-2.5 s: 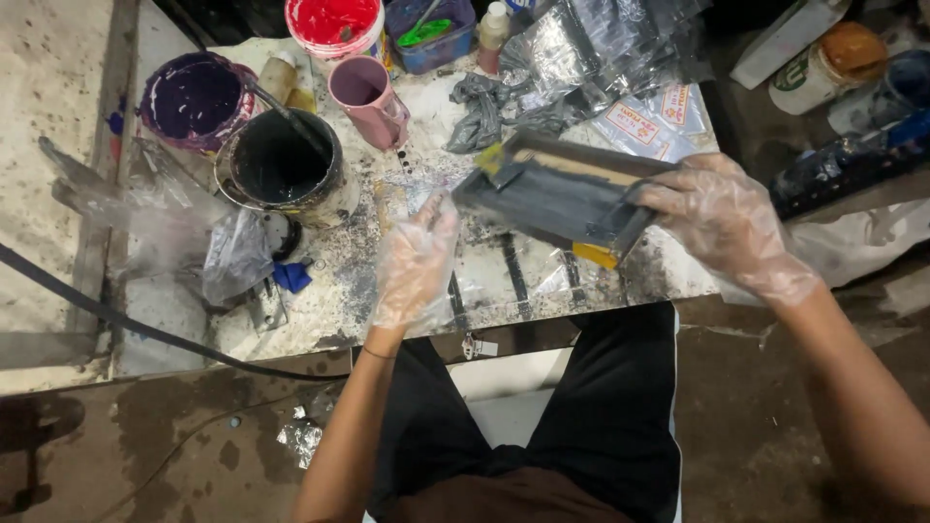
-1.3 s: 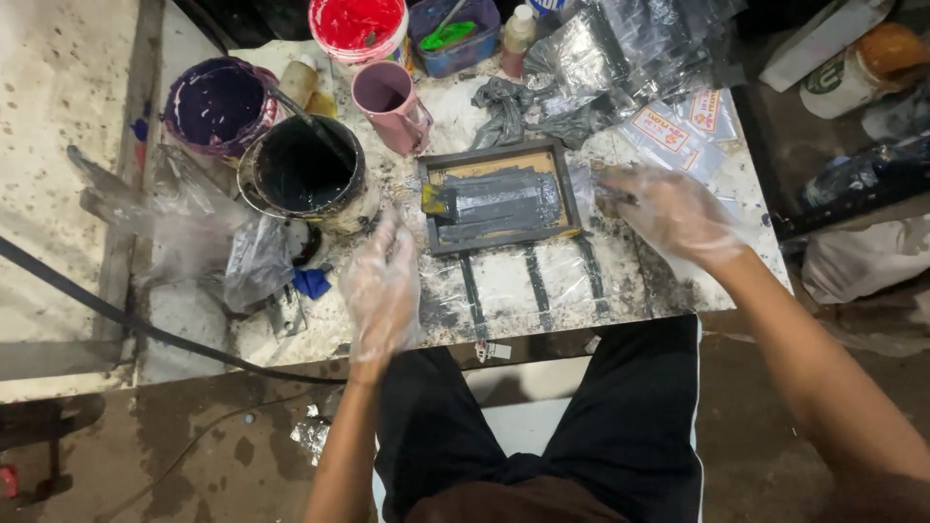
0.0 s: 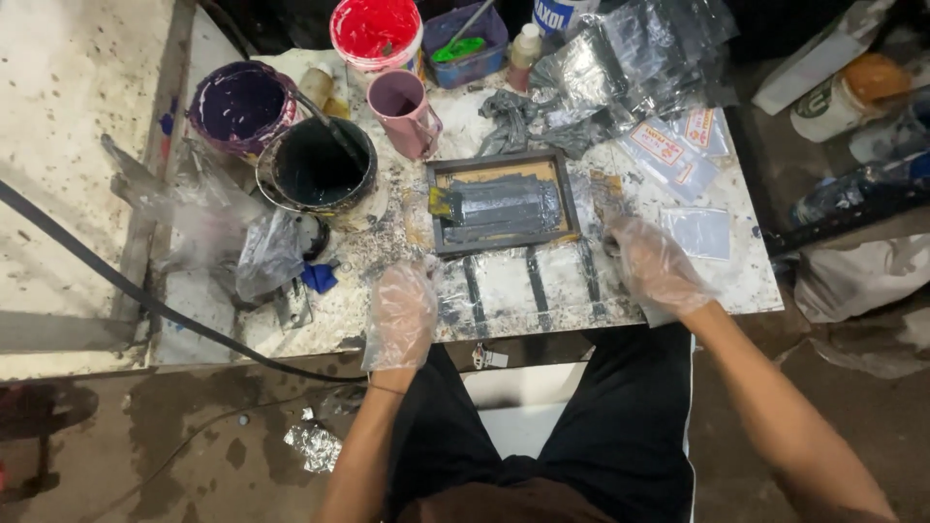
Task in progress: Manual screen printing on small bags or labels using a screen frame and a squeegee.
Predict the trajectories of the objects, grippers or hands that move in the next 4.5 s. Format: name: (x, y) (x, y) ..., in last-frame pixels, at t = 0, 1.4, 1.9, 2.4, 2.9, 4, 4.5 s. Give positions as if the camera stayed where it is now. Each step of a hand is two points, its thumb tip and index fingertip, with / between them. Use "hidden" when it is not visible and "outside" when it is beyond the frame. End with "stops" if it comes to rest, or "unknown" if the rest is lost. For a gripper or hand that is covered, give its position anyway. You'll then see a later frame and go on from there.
clear plastic sheet with black stripes: (526, 286) (654, 38) (648, 36) (641, 46) stops
stack of small clear bags: (696, 232) (696, 232) (696, 232) (696, 232) (696, 232) (693, 229) (675, 225)
left hand: (436, 284)/(418, 292) (518, 93)/(516, 84) (552, 48)/(536, 40) (577, 30)/outside (568, 206)/(566, 180) (682, 233)/(688, 206) (677, 232)/(671, 207)
right hand: (608, 251)/(599, 228) outside outside outside (730, 156)/(720, 136) (703, 240)/(712, 224) (674, 251)/(674, 241)

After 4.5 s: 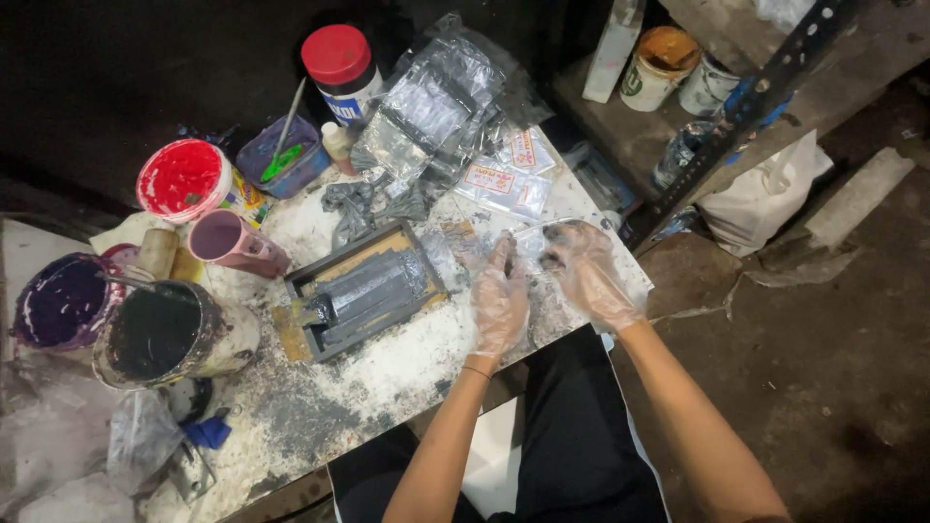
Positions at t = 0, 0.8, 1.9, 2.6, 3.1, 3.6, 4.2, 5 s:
clear plastic sheet: hidden hidden (546, 195) (545, 177) (605, 116) (601, 113) (546, 181) (407, 376)
stack of small clear bags: (532, 247) (548, 241) (543, 213) stops
left hand: (527, 259)/(514, 237) (545, 269)/(538, 254) (495, 256)/(481, 248) (524, 253)/(517, 244) (508, 250)/(508, 263) (521, 230)/(453, 184) (473, 245)/(460, 230) (339, 397)/(335, 404)
right hand: (547, 268)/(545, 258) (571, 247)/(570, 234) (580, 186)/(571, 175) (601, 136)/(585, 113) (685, 58)/(695, 31) (669, 104)/(728, 16) (622, 129)/(612, 119) (481, 336)/(486, 316)

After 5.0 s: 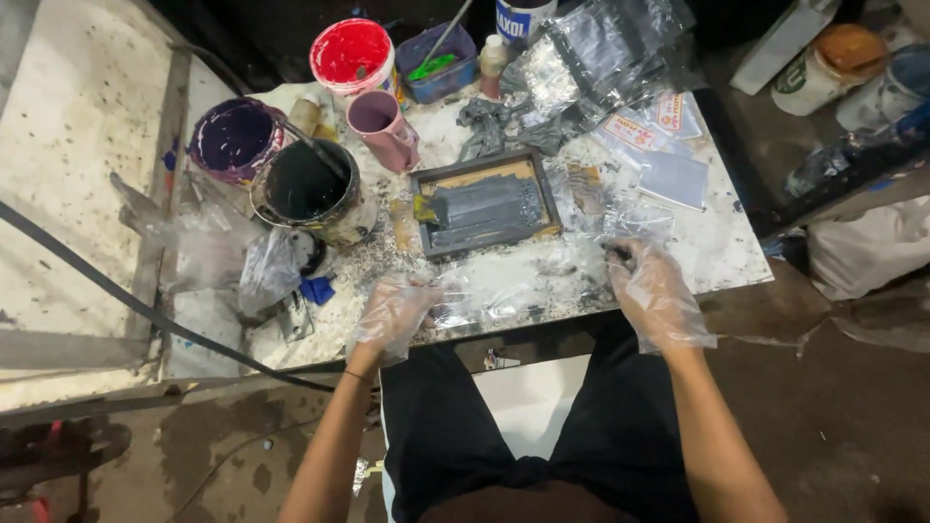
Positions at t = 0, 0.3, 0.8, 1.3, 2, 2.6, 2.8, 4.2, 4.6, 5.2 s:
clear plastic sheet: (516, 288) (521, 285) (520, 285) (504, 285) (506, 281) (507, 282) (507, 283) (539, 256) (519, 243) (498, 276)
left hand: (448, 289)/(438, 297) (435, 292)/(427, 298) (424, 292)/(418, 288) (405, 286)/(408, 276) (410, 268)/(400, 255) (424, 277)/(420, 263) (424, 275)/(420, 263) (470, 288)/(475, 265) (384, 271)/(398, 234) (417, 314)/(417, 313)
right hand: (604, 267)/(608, 253) (619, 270)/(619, 253) (636, 240)/(621, 214) (700, 205)/(677, 169) (576, 212)/(589, 215) (563, 216)/(570, 204) (558, 219)/(562, 203) (616, 221)/(603, 191) (621, 178)/(616, 171) (596, 261)/(581, 261)

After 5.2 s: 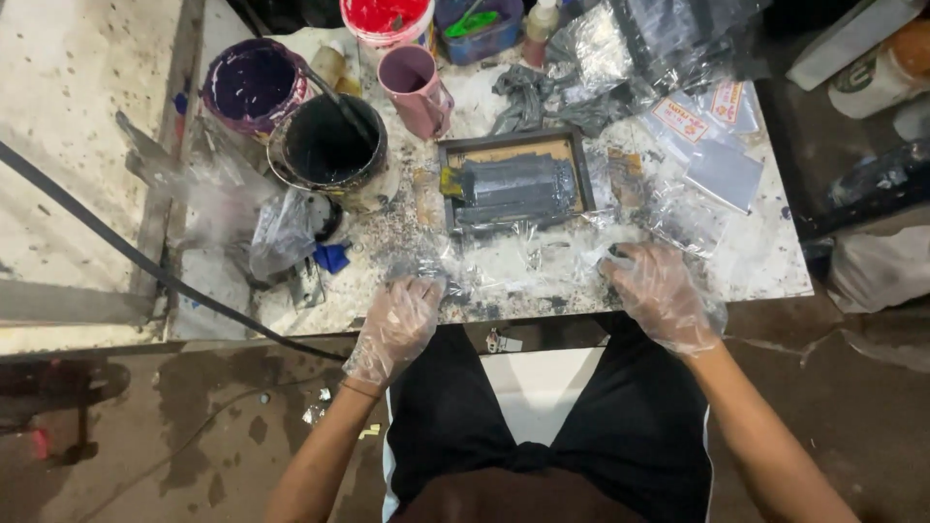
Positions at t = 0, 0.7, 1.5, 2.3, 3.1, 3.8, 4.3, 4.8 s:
wooden screen printing frame: (516, 180) (516, 180) (516, 180) (508, 190) (490, 236) (461, 282) (457, 283) (449, 287)
small yellow squeegee: (456, 183) (456, 183) (456, 183) (456, 183) (457, 183) (465, 226) stops
clear plastic sheet: (523, 266) (527, 281) (527, 284) (503, 284) (440, 288) (545, 272) (545, 272) hidden
left hand: (437, 299)/(436, 297) (434, 324)/(441, 309) (430, 302)/(428, 274) (406, 275)/(396, 259) (394, 270)/(387, 260) (417, 244)/(414, 230) (370, 241)/(399, 230) (413, 246)/(407, 217)
right hand: (631, 261)/(616, 260) (633, 301)/(620, 295) (635, 287)/(624, 272) (540, 151)/(535, 132) (559, 228)/(571, 235) (508, 332)/(527, 327) (510, 324)/(528, 323) (491, 244)/(484, 228)

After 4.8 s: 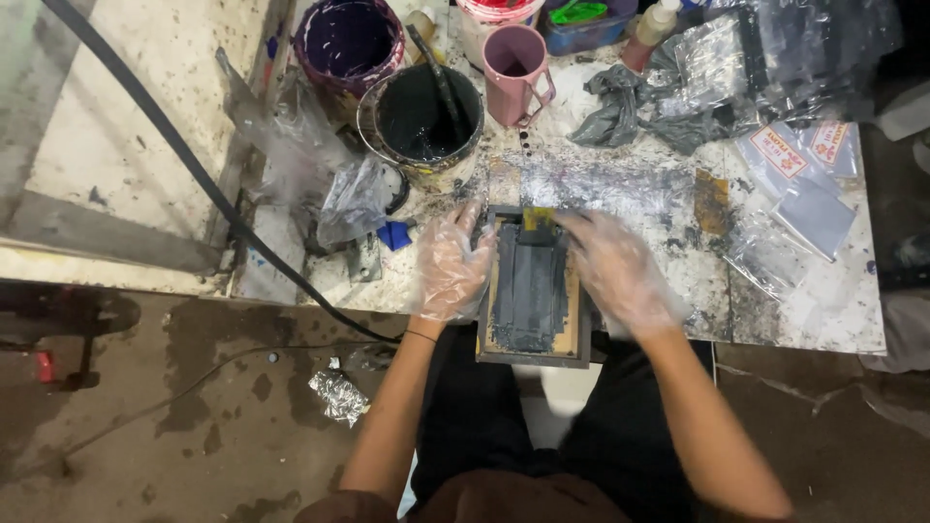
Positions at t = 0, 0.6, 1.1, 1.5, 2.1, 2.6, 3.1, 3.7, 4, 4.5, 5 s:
left hand: (492, 235)/(488, 203) (496, 238)/(498, 201) (497, 237)/(533, 221) stops
right hand: (570, 245)/(563, 228) (549, 237)/(545, 218) (553, 241)/(545, 220) (600, 256)/(578, 243) (596, 253)/(565, 241) (589, 253)/(561, 237) (569, 254)/(549, 234) (567, 250)/(554, 229) (561, 242)/(547, 224) (549, 253)/(544, 240) (571, 268)/(558, 249)

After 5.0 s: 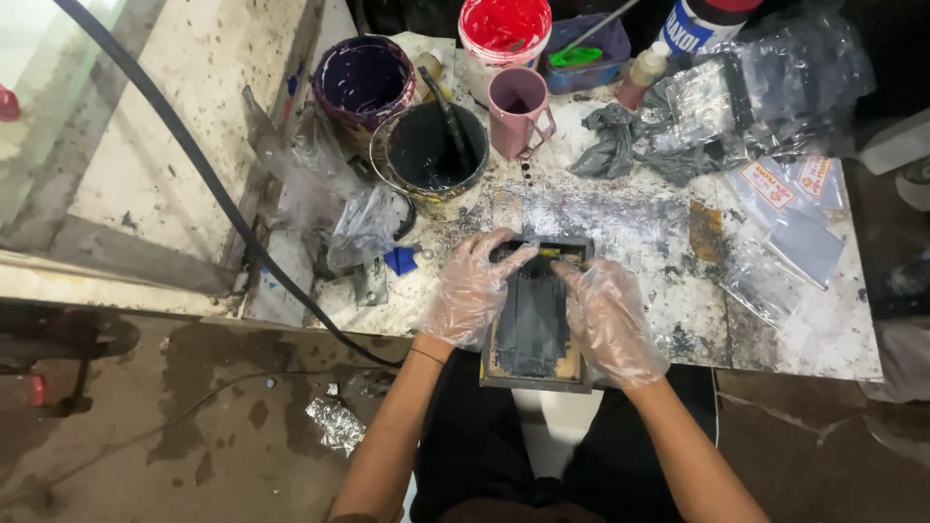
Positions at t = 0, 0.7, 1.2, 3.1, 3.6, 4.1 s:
small yellow squeegee: (545, 260) (538, 258) (543, 267) (534, 307) (543, 283) (539, 357)
left hand: (498, 275)/(534, 248) (500, 275)/(529, 239) (505, 274)/(511, 227) (472, 258)/(492, 224) (465, 248)/(494, 221) (502, 274)/(511, 237)
right hand: (573, 294)/(560, 275) (559, 273)/(542, 256) (567, 285)/(558, 270) (572, 299)/(530, 296) (551, 304)/(546, 285) (570, 353)/(552, 333)

